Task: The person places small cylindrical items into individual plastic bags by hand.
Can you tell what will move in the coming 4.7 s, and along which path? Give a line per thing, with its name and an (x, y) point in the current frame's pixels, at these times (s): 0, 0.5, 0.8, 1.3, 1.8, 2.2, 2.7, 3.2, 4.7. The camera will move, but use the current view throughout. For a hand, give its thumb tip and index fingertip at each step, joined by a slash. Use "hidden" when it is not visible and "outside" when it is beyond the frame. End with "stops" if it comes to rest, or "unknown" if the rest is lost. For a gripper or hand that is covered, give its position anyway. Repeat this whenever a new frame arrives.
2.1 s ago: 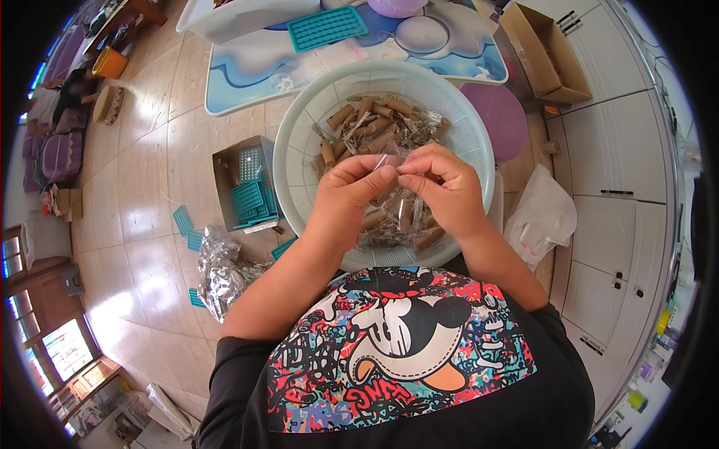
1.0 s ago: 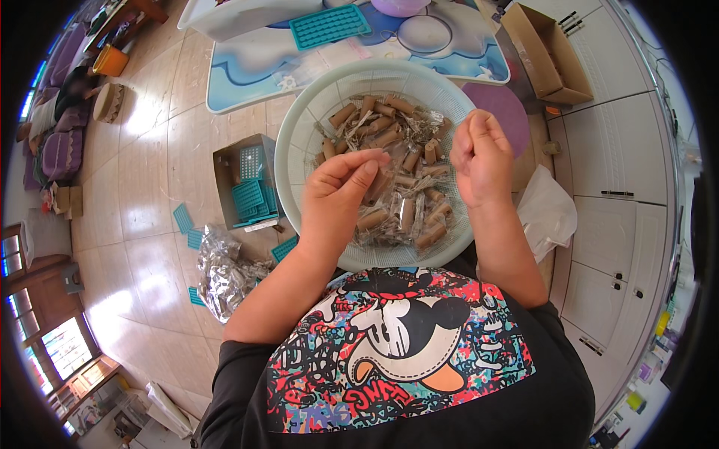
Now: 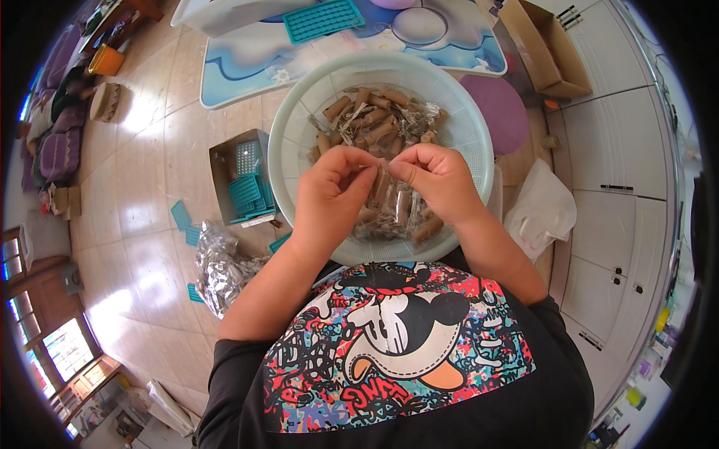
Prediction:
brown cylinder with string: hidden hidden hidden (410, 162) (386, 180) (389, 174) (398, 170) (408, 165) (394, 166)
left hand: (374, 171)/(378, 165) (408, 154)/(419, 143) (411, 149)/(421, 141) (400, 139)/(404, 137) (374, 129)/(389, 147) (405, 177)/(389, 149) (379, 151)/(378, 157) (411, 169)/(402, 137) (376, 166)/(380, 153)
right hand: (400, 158)/(393, 162) (516, 126)/(498, 122) (498, 135)/(482, 131) (421, 154)/(418, 147) (388, 194)/(395, 177) (402, 176)/(408, 180) (417, 154)/(415, 145) (426, 151)/(421, 147) (408, 168)/(407, 159)

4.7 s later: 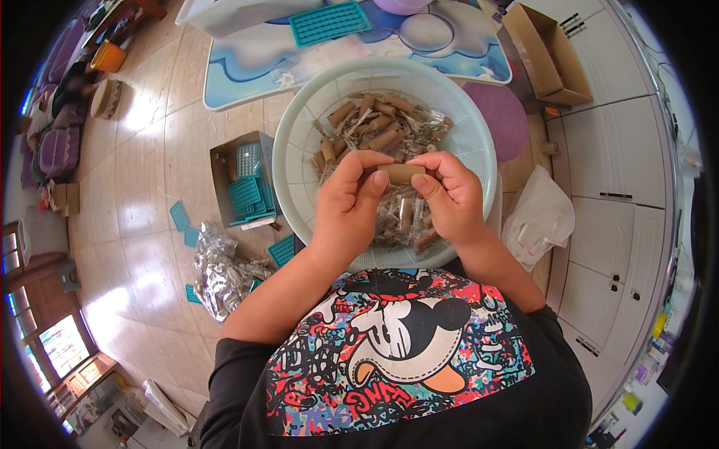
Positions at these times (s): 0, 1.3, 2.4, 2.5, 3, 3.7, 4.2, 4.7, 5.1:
brown cylinder with string: (400, 174) (417, 154) (433, 139) (426, 145) (411, 170) (405, 186) (389, 189) (387, 184) (378, 199)
small clear plastic bag: hidden hidden (381, 147) (382, 148) (384, 175) (379, 190) (385, 185) (387, 182) (381, 185)
left hand: (382, 174)/(386, 161) (276, 55)/(257, 55) (365, 160)/(360, 154) (365, 163)/(358, 156) (380, 190)/(376, 168) (394, 206)/(394, 183) (388, 187)/(385, 169) (396, 194)/(388, 160) (389, 186)/(382, 154)
right hand: (413, 177)/(412, 168) (435, 159)/(426, 150) (450, 153)/(447, 131) (443, 154)/(439, 138) (423, 166)/(421, 169) (414, 177)/(423, 191) (411, 170)/(412, 171) (408, 172)/(405, 155) (404, 193)/(401, 179)

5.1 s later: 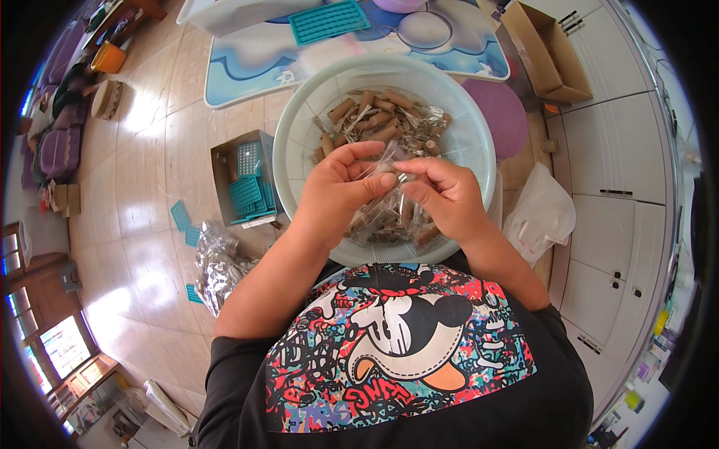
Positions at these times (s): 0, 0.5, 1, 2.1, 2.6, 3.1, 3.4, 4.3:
brown cylinder with string: (377, 193) (374, 197) (368, 195) (391, 187) (391, 196) (394, 203) (398, 197) (393, 205)
small clear plastic bag: (381, 180) (379, 184) (378, 170) (391, 178) (391, 194) (394, 200) stops
left hand: (388, 180)/(382, 149) (377, 163)/(379, 147) (367, 165)/(362, 168) (378, 160)/(378, 151) (384, 171)/(388, 162) (387, 179)/(390, 171) (387, 179)/(392, 172) (373, 181)/(381, 177)
right hand: (404, 187)/(401, 173) (401, 180)/(397, 170) (400, 174)/(400, 159) (409, 169)/(408, 158) (388, 160)/(392, 154) (393, 172)/(396, 163) (454, 118)/(443, 128) (422, 170)/(416, 171)

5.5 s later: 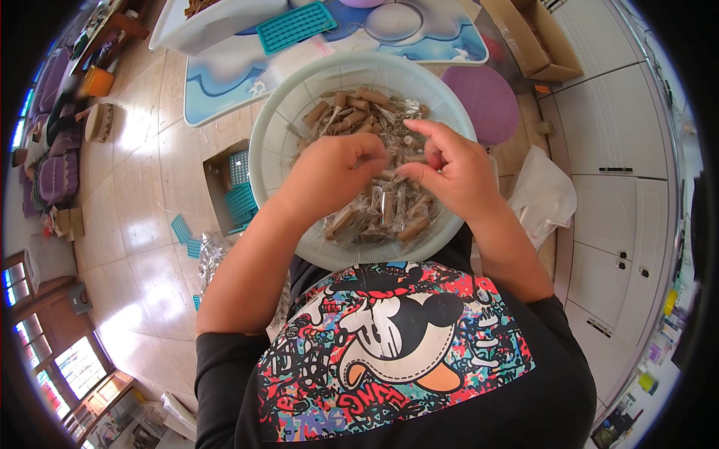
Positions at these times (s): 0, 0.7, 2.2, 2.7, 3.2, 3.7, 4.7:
brown cylinder with string: hidden hidden (379, 165) (377, 164) (385, 155) (383, 167) (419, 125)
small clear plastic bag: hidden hidden hidden hidden hidden (282, 74) (353, 137)
left hand: (378, 165)/(375, 165) (383, 146)/(386, 153) (379, 165)/(378, 160) (374, 180)/(365, 137) (274, 56)/(255, 54) (280, 69)/(269, 68) (337, 125)/(339, 128)
right hand: (408, 167)/(414, 131) (406, 163)/(401, 157) (399, 174)/(395, 144) (394, 167)/(387, 148) (403, 155)/(398, 141) (399, 166)/(394, 153) (434, 137)/(436, 115)

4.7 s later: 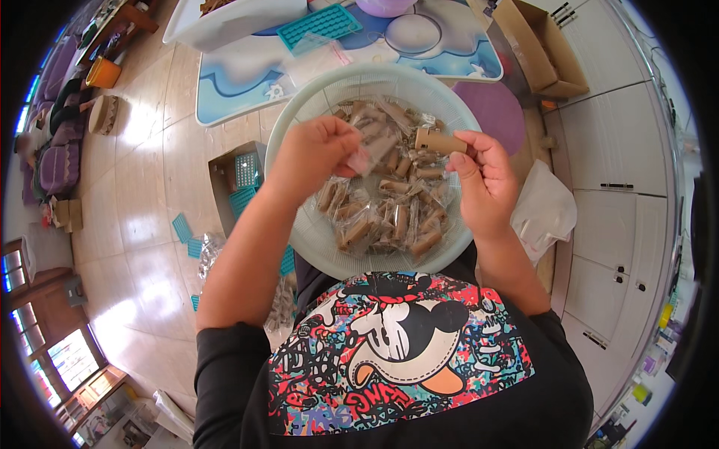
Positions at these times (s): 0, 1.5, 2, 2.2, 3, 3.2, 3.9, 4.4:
brown cylinder with string: (440, 143) (395, 183) (380, 209) (378, 208) (385, 213) (374, 206) (383, 212) (432, 178)
small clear plastic bag: (373, 149) (379, 198) (383, 201) (381, 198) (386, 207) (376, 203) (384, 205) (435, 184)
left hand: (358, 136)/(359, 139) (389, 198)/(386, 162) (382, 183)/(389, 163) (378, 185)/(386, 171) (383, 192)/(392, 184) (368, 184)/(377, 173) (360, 184)/(372, 183) (357, 166)/(361, 146)
right hand: (454, 156)/(456, 134) (407, 188)/(404, 169) (402, 198)/(397, 187) (402, 199)/(396, 189) (386, 168)/(390, 171) (474, 114)/(466, 112) (411, 177)/(406, 176) (453, 195)/(455, 186)

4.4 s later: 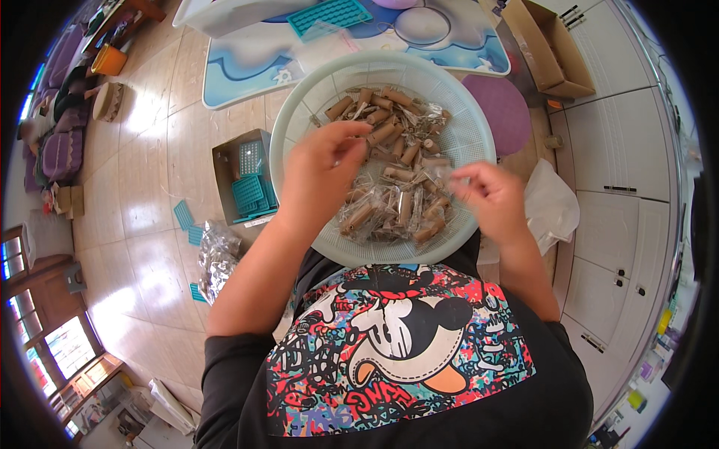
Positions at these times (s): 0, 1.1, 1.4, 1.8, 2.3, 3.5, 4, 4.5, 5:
brown cylinder with string: hidden hidden hidden (403, 159) (377, 165) (401, 169) (434, 132) (425, 139) (426, 141)
small clear plastic bag: hidden hidden hidden hidden hidden hidden hidden (305, 56) (325, 23)
left hand: (361, 149)/(366, 130) (403, 128)/(399, 125) (402, 133)/(397, 133) (398, 157)/(397, 150) (388, 172)/(380, 155) (380, 179)/(384, 159) (299, 43)/(281, 37) (296, 49)/(293, 52) (310, 33)/(308, 35)
right hand: (457, 182)/(459, 173) (462, 170)/(460, 163) (430, 159)/(446, 137) (425, 152)/(433, 147) (458, 138)/(451, 136) (411, 174)/(409, 162) (456, 139)/(447, 130) (447, 145)/(438, 136) (447, 148)/(439, 137)

